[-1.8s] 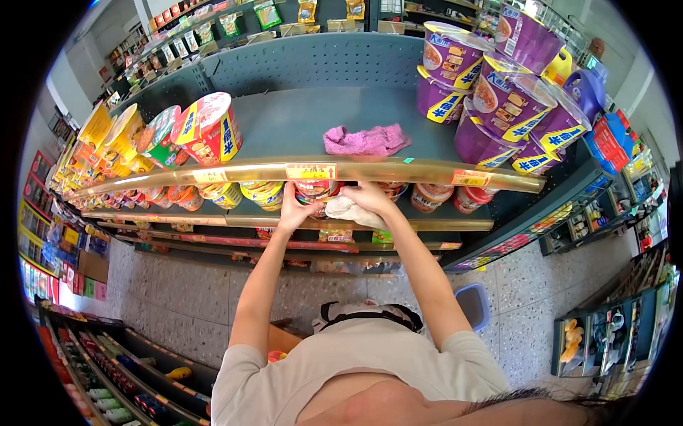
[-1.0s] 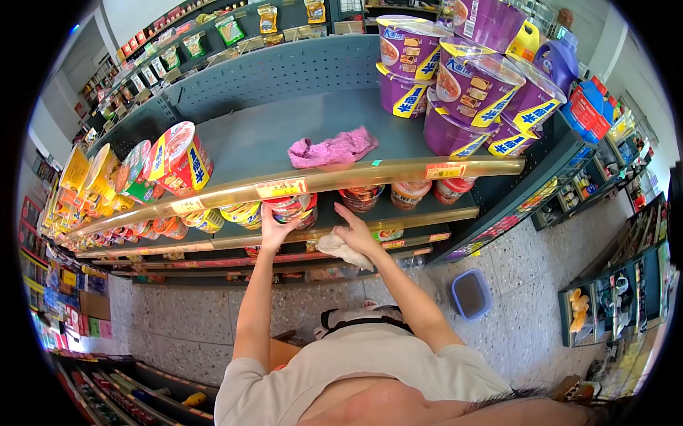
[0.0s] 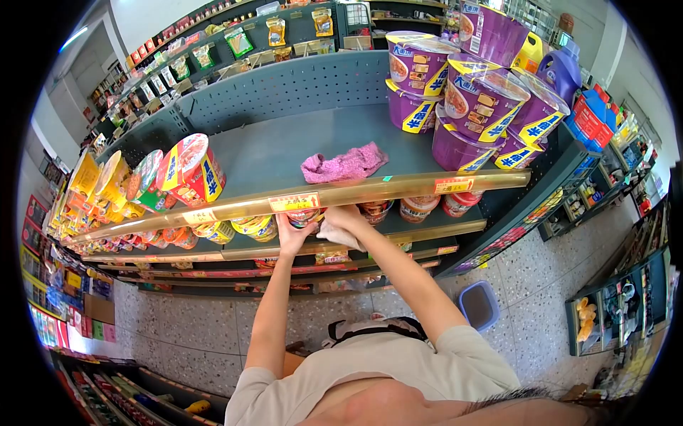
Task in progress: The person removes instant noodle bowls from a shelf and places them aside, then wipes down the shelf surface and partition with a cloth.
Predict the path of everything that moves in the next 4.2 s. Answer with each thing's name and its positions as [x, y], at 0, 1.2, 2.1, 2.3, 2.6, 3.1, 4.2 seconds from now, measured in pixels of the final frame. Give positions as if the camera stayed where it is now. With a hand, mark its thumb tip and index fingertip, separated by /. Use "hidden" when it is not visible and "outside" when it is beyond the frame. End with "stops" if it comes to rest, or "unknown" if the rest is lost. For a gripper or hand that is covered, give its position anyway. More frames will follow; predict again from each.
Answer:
white cloth: [338, 234] [383, 253] [379, 262] [370, 279] [345, 297] [301, 354] [238, 160]
left hand: [316, 224]/[292, 204] [313, 264]/[297, 259] [310, 291]/[297, 288] [316, 297]/[304, 293] [329, 297]/[324, 288] [296, 353]/[296, 345] [133, 180]/[140, 188]
right hand: [323, 202]/[326, 193] [388, 229]/[396, 205] [379, 238]/[374, 227] [362, 253]/[357, 249] [339, 276]/[333, 272] [301, 349]/[289, 331] [198, 146]/[204, 157]

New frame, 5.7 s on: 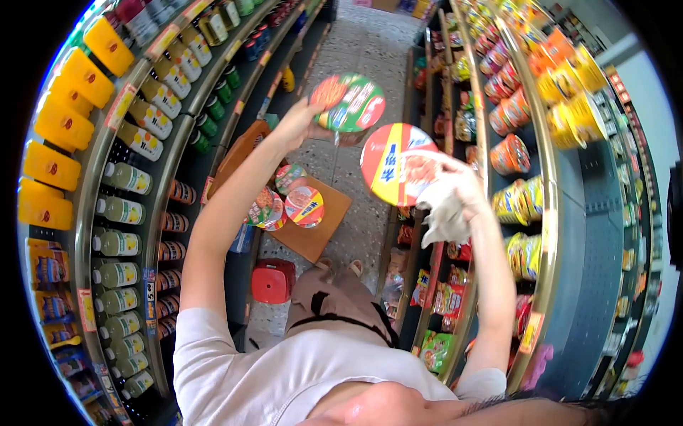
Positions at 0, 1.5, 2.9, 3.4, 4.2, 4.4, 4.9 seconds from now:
pink cloth: [539, 365] [539, 365] [539, 365] [539, 365] [551, 404] outside [493, 409]
white cloth: [444, 211] [319, 222] [352, 233] [306, 193] [300, 195] stops
red and yellow noodle bowl: [400, 164] [299, 195] [282, 166] stops
green noodle bowl: [348, 106] [287, 173] [292, 180] stops
left hand: [325, 101]/[330, 99] [271, 167]/[268, 166] [358, 237]/[360, 224] [315, 196]/[313, 185] [342, 217]/[342, 205] [364, 228]/[365, 216] [430, 271]/[434, 259]
right hand: [436, 174]/[425, 155] [316, 199]/[316, 187] [366, 235]/[373, 224] [509, 381]/[523, 379] [551, 418]/[562, 414] outside [492, 408]/[502, 417]

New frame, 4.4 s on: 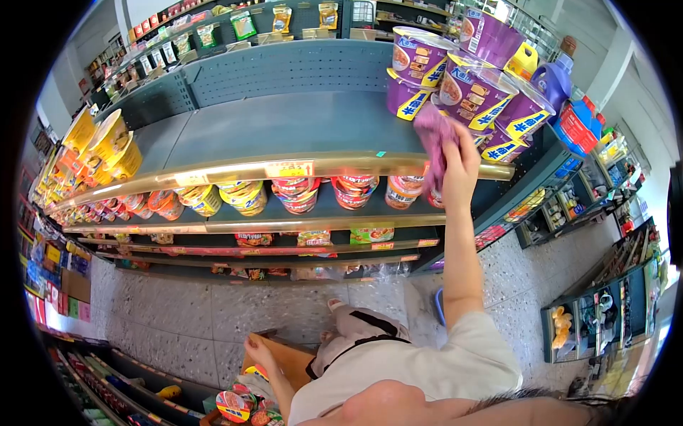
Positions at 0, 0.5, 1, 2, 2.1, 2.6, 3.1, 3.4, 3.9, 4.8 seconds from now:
pink cloth: [433, 138] [404, 168] [367, 167] [344, 174] [346, 172] [286, 164] [253, 169] [300, 166] [268, 163] [237, 169]
left hand: [256, 337]/[247, 336] [272, 277]/[262, 272] [270, 268]/[264, 264] [248, 245]/[247, 240] [245, 249]/[243, 244] [237, 256]/[236, 252] [240, 251]/[239, 247] [236, 255]/[234, 251] [224, 264]/[224, 260] [216, 261]/[217, 257]
right hand: [446, 138]/[442, 121] [398, 176]/[407, 159] [359, 174]/[358, 162] [337, 178]/[339, 156] [339, 178]/[338, 157] [271, 170]/[268, 159] [249, 176]/[239, 164] [292, 175]/[283, 159] [253, 173]/[248, 160] [229, 177]/[219, 166]

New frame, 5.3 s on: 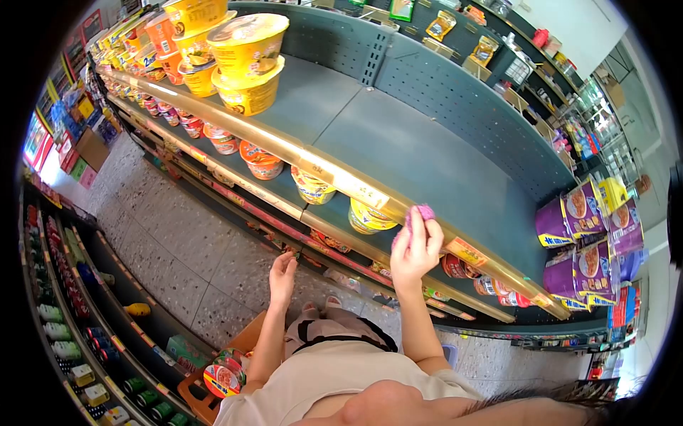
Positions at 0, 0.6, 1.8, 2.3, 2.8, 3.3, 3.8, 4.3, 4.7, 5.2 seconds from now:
pink cloth: [424, 214] [311, 151] [473, 269] [456, 313] [435, 302] [461, 334] [564, 300] [554, 197] [542, 193] [522, 167]
left hand: [294, 260]/[292, 253] [270, 263]/[268, 257] [360, 256]/[361, 249] [448, 302]/[448, 303] [436, 292]/[435, 290] [466, 317]/[469, 309] [453, 218]/[455, 215] [401, 147]/[403, 140] [456, 177]/[471, 168] [478, 275]/[491, 273]
right hand: [408, 226]/[415, 211] [304, 173]/[301, 149] [464, 280]/[469, 269] [474, 310]/[473, 303] [449, 310]/[461, 296] [471, 343]/[463, 314] [572, 296]/[573, 278] [568, 166]/[570, 162] [553, 156]/[551, 152] [528, 129]/[524, 118]

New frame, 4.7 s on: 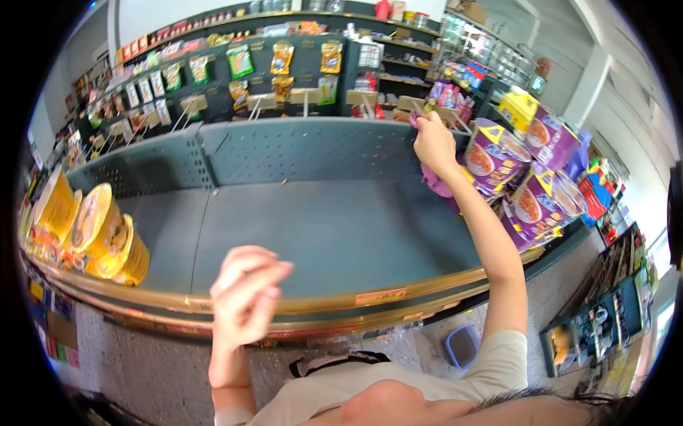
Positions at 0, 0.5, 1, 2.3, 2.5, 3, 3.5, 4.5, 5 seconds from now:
pink cloth: [433, 177] [392, 171] [426, 181] [362, 116] [328, 115] [249, 119] [229, 123] [376, 128] [427, 137]
left hand: [279, 286]/[288, 267] [330, 389]/[342, 383] [235, 281]/[240, 271] [217, 247]/[217, 235] [219, 247]/[217, 234] [221, 246]/[216, 233] [223, 248]/[220, 236] stops
right hand: [422, 133]/[420, 130] [376, 129]/[366, 119] [410, 134]/[409, 127] [369, 136]/[369, 122] [336, 134]/[335, 121] [257, 134]/[260, 125] [240, 138]/[239, 122] [389, 153]/[385, 133] [432, 156]/[433, 140]

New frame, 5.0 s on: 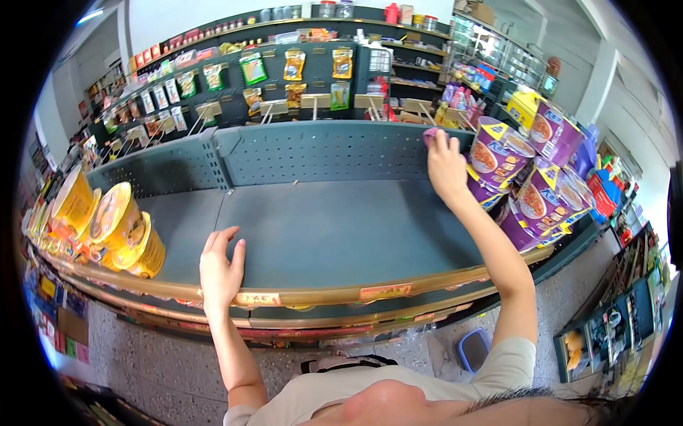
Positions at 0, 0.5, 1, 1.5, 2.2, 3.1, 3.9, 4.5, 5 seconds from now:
pink cloth: [431, 136] [293, 124] [246, 162] [213, 131] [223, 162] [252, 121] [217, 200] [208, 206] [259, 137]
left hand: [238, 242]/[234, 229] [209, 252]/[207, 238] [184, 249]/[182, 238] [185, 249]/[181, 238] [185, 249]/[182, 239] [184, 249]/[181, 239] [190, 181]/[195, 183] [144, 173]/[150, 172] [188, 216]/[191, 210]
right hand: [437, 155]/[437, 139] [310, 137]/[295, 122] [224, 132]/[222, 128] [226, 150]/[216, 131] [235, 175]/[232, 164] [263, 133]/[265, 126] [212, 165]/[197, 159] [247, 212]/[240, 197] [269, 90]/[245, 92]

